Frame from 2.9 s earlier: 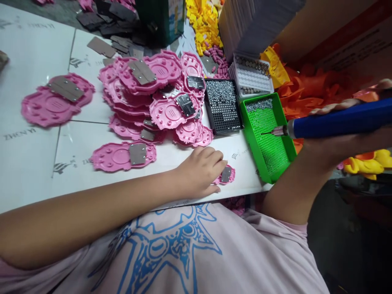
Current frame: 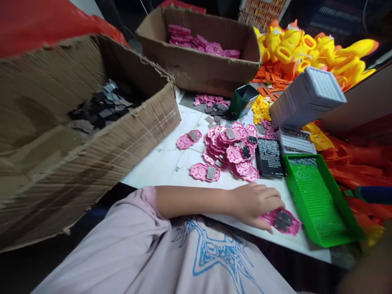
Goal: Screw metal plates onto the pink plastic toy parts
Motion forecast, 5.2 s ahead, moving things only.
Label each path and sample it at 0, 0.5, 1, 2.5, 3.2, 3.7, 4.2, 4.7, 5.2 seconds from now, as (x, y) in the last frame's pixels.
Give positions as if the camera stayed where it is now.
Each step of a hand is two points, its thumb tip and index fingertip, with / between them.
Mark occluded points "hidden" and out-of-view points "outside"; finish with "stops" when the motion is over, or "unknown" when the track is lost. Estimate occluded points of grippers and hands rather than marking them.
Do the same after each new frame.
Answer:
pink toy part with metal plate: (281, 220) (210, 119) (202, 126) (195, 120) (209, 130) (208, 132) (211, 144) (213, 147) (213, 150)
left hand: (275, 230)/(282, 207) (218, 132)/(206, 113) (205, 118)/(203, 118) (190, 112)/(199, 110) (203, 118)/(215, 122) (206, 138)/(205, 114) (212, 150)/(207, 127) (214, 156)/(214, 133) (212, 160)/(209, 136)

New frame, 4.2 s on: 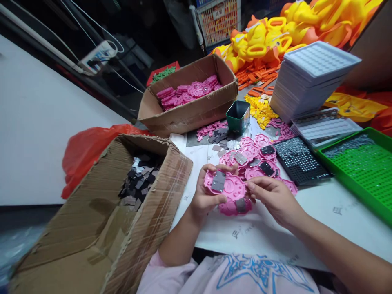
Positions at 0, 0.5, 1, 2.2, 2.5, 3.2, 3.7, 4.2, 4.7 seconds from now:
pink toy part with metal plate: (225, 185) (228, 189) (229, 192) (232, 190) (232, 186) (229, 194) (231, 192) (232, 188) (238, 186)
left hand: (226, 197)/(214, 173) (231, 204)/(221, 180) (230, 209)/(218, 183) (229, 213)/(222, 175) (229, 210)/(224, 167) (201, 153)/(204, 150) (209, 145)/(204, 142) (208, 144)/(204, 141) (217, 143)/(214, 140)
right hand: (249, 186)/(245, 188) (245, 188)/(241, 194) (246, 192)/(242, 197) (249, 192)/(246, 195) (242, 202)/(242, 196) (240, 211)/(248, 203) (242, 209)/(248, 203) (242, 201)/(247, 196) (248, 196)/(246, 191)

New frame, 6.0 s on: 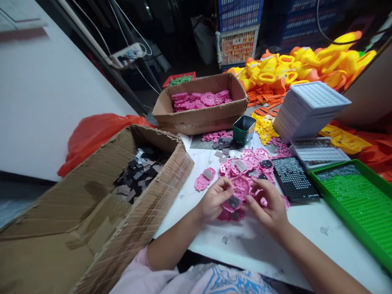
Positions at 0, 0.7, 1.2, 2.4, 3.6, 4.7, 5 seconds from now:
pink toy part with metal plate: (236, 194) (238, 198) (241, 201) (239, 211) (227, 206) (225, 194) (229, 195)
left hand: (234, 190)/(231, 189) (237, 196)/(237, 186) (240, 209)/(245, 181) (238, 194)/(247, 196) (223, 190)/(232, 197) (220, 184)/(226, 187) (220, 181)/(226, 180)
right hand: (248, 197)/(251, 182) (248, 198)/(249, 191) (252, 192)/(252, 182) (246, 202)/(246, 195) (248, 213)/(246, 200) (232, 220)/(227, 212) (234, 217)/(231, 206)

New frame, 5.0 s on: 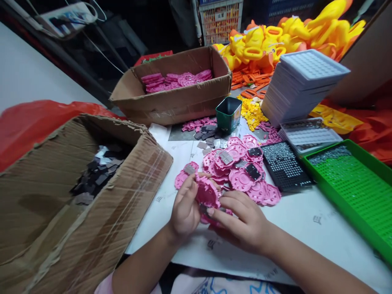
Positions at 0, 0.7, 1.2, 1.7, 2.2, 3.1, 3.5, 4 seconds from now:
pink toy part with metal plate: (208, 198) (224, 201) (326, 222) (329, 217) (325, 212) (333, 224) stops
pink toy part with black plate: (246, 176) (246, 176) (246, 176) (246, 176) (246, 176) (212, 199) (211, 172) (194, 205)
left hand: (196, 182)/(206, 178) (204, 205)/(205, 184) (220, 218)/(228, 210) (236, 220)/(246, 218) (236, 207)/(243, 194) (211, 206)/(217, 206) (199, 175)/(196, 163) (191, 176)/(202, 169)
right hand: (216, 224)/(212, 211) (231, 225)/(238, 202) (323, 234)/(333, 221) (327, 231)/(333, 218) (322, 221)/(328, 211) (263, 137)/(272, 134) (261, 135)/(270, 134) (242, 172)/(245, 167)

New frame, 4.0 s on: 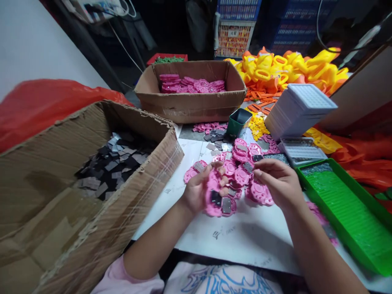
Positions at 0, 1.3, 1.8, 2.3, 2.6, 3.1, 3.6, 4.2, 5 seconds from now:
pink toy part with black plate: (214, 194) (223, 217) (221, 212) (227, 203) (226, 204) (228, 204) (213, 199) (210, 189) (219, 187)
left hand: (213, 169)/(221, 165) (221, 179)/(242, 182) (231, 188)/(240, 185) (229, 192)/(242, 192) (231, 196)/(240, 190) (226, 195)/(245, 182) (203, 185)/(236, 181) (194, 174)/(230, 194) (214, 175)/(234, 177)
right hand: (255, 171)/(254, 168) (241, 199)/(232, 197) (241, 199)/(235, 198) (247, 193)/(242, 193) (246, 195)/(240, 196) (254, 190)/(246, 183) (214, 137)/(212, 134) (201, 138)/(203, 132) (249, 187)/(249, 180)

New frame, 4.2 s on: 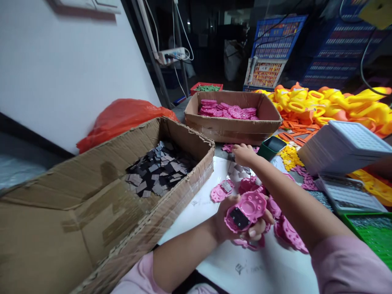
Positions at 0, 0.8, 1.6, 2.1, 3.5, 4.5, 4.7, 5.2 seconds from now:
pink toy part with black plate: (246, 212) (254, 212) (274, 235) (270, 226) (269, 230) (272, 235) (271, 237) (269, 237)
left hand: (233, 192)/(269, 222) (250, 198)/(270, 206) (275, 218)/(279, 218) (266, 205)/(269, 202) (269, 212)/(270, 220) (271, 213)/(273, 222) (269, 214)/(270, 227) (276, 219)/(274, 227)
right hand: (231, 158)/(233, 152) (287, 221)/(290, 213) (280, 222)/(286, 218) (283, 221)/(281, 214) (279, 229)/(282, 223) (281, 230)/(287, 221) (279, 230)/(285, 221) (274, 231)/(281, 222)

